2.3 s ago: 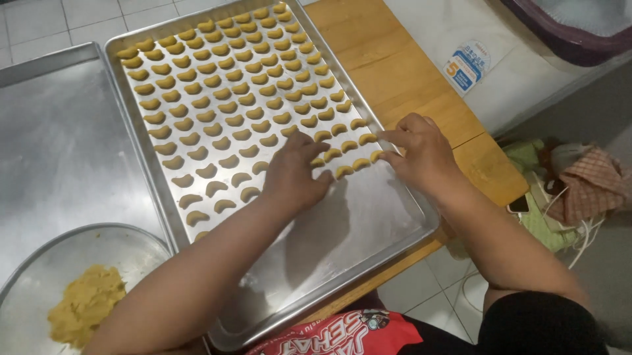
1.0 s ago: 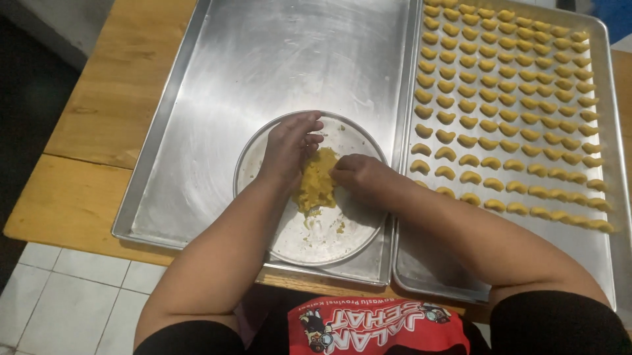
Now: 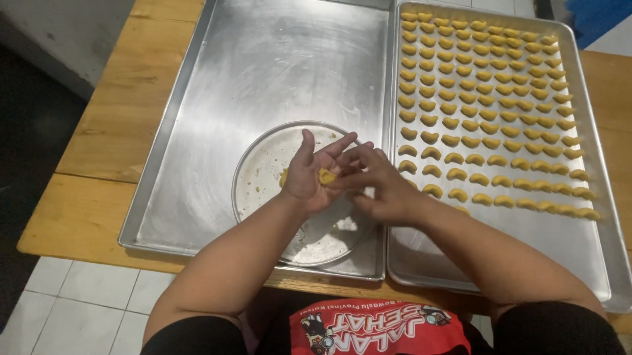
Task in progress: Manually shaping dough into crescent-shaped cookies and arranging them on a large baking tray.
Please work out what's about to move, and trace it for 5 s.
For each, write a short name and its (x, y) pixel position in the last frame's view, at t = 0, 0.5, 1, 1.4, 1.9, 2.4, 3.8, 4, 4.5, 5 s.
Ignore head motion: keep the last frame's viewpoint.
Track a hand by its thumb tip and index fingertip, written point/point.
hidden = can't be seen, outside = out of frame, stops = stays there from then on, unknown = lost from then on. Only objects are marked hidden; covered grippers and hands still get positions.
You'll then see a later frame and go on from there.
small yellow dough piece: (327, 177) hidden hidden hidden hidden hidden hidden hidden (428, 241) (459, 256)
left hand: (300, 131)/(355, 136) (299, 136)/(356, 138) (309, 146)/(389, 147) (336, 171)/(424, 165) (418, 203)/(482, 214) (398, 204)/(473, 197) (390, 220)/(450, 189) (402, 211)/(473, 182) (369, 199)/(442, 190) (412, 209)/(428, 183)
right hand: (345, 189)/(329, 182) (322, 223)/(316, 153) (340, 190)/(356, 125) (383, 228)/(405, 148) (420, 276)/(453, 202) (420, 307)/(443, 231) (422, 252)/(460, 174) (409, 252)/(448, 176) (438, 245)/(454, 177) (441, 259)/(440, 246)

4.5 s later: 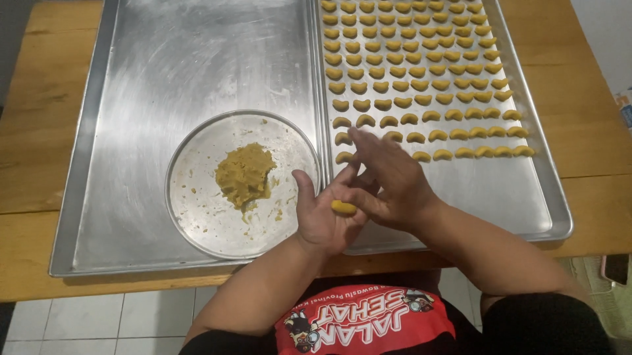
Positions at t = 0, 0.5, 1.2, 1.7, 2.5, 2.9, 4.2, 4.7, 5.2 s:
small yellow dough piece: (344, 208) (365, 215) (425, 187) (425, 172) stops
left hand: (288, 178)/(362, 155) (321, 179)/(348, 151) (366, 179)/(362, 150) (363, 169)/(360, 149) (292, 153)/(304, 132) (207, 141)/(217, 125) (246, 149)/(291, 141) (248, 218)/(246, 160) (247, 163)/(307, 140)
right hand: (351, 210)/(352, 139) (364, 223)/(360, 210) (425, 191)/(426, 181) (429, 174)/(433, 166) (402, 176)/(400, 164) (279, 174)/(263, 151) (268, 192)/(264, 185) (279, 234)/(247, 167) (286, 238)/(278, 169)

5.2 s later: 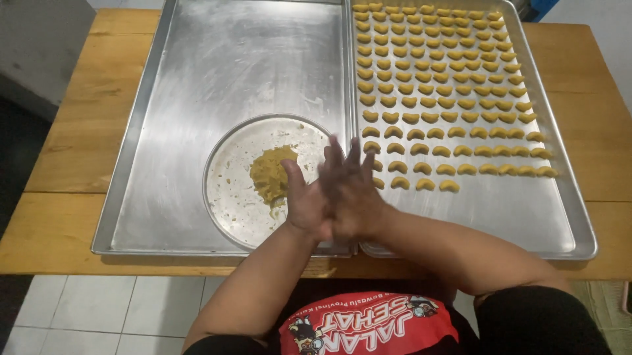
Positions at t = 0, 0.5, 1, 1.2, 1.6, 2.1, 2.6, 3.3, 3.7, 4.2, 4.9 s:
left hand: (284, 158)/(342, 142) (291, 181)/(348, 148) (297, 172)/(358, 136) (300, 177)/(361, 132) (293, 171)/(342, 138) (292, 178)/(360, 141) (281, 168)/(370, 142) (291, 161)/(366, 142) (294, 164)/(356, 147) (294, 164)/(345, 151) (283, 191)/(329, 146)
right hand: (315, 232)/(316, 164) (325, 201)/(334, 134) (315, 215)/(332, 151) (321, 253)/(317, 176) (325, 254)/(320, 177) (322, 215)/(337, 136) (324, 195)/(343, 119) (316, 202)/(336, 123) (314, 210)/(328, 133) (318, 197)/(338, 121) (312, 267)/(304, 185)

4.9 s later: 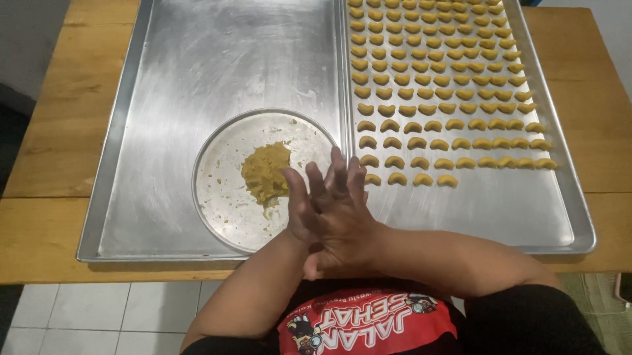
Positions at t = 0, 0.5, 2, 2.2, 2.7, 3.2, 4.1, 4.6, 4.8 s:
small yellow dough piece: hidden hidden hidden hidden (333, 196) (358, 208) (401, 207) (377, 194) (373, 191)
left hand: (276, 198)/(322, 149) (274, 174)/(336, 147) (286, 182)/(348, 143) (278, 177)/(347, 132) (267, 167)/(343, 140) (302, 181)/(343, 156) (349, 197)/(340, 151) (347, 173)/(338, 157) (349, 173)/(342, 157)
right hand: (308, 277)/(297, 193) (318, 245)/(316, 171) (324, 207)/(344, 124) (309, 286)/(292, 202) (342, 186)/(351, 141) (358, 218)/(356, 205) (401, 209)/(398, 198) (378, 196)/(378, 189) (374, 196)/(375, 189)

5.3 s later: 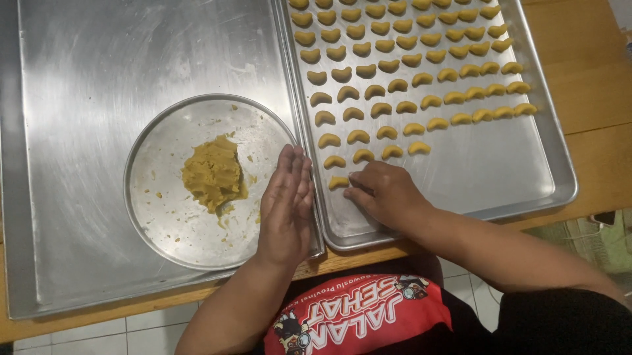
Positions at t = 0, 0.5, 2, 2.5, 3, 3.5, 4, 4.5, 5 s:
small yellow dough piece: hidden hidden hidden (187, 199) (202, 199) (250, 208) hidden hidden hidden
left hand: (289, 178)/(285, 151) (169, 188)/(175, 145) (202, 162)/(231, 147) (120, 183)/(169, 142) (111, 195)/(180, 132) (154, 187)/(232, 132) (196, 182)/(254, 119) (222, 219)/(229, 111) (207, 212)/(208, 140)
right hand: (349, 188)/(351, 178) (340, 188)/(339, 174) (224, 209)/(219, 204) (239, 166)/(235, 163) (246, 148)/(241, 150) (240, 181)/(240, 136) (226, 157)/(233, 76) (239, 220)/(216, 142) (243, 194)/(230, 112)

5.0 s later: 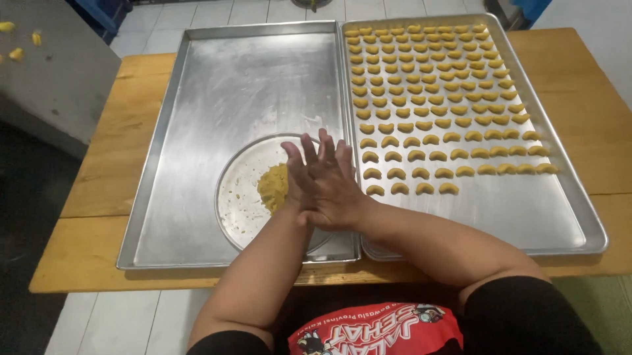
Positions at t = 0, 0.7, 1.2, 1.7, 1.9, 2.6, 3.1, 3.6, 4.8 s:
left hand: (281, 195)/(295, 145) (288, 169)/(338, 134) (291, 133)/(354, 123) (289, 198)/(308, 154) (272, 147)/(351, 127) (273, 146)/(338, 128) (264, 152)/(327, 125) (273, 147)/(341, 133) (297, 207)/(317, 139)
right hand: (305, 192)/(310, 132) (319, 162)/(328, 116) (299, 214)/(302, 150) (301, 213)/(303, 151) (315, 173)/(327, 121) (303, 229)/(295, 155) (315, 189)/(317, 131) (341, 159)/(328, 111) (308, 222)/(319, 141)

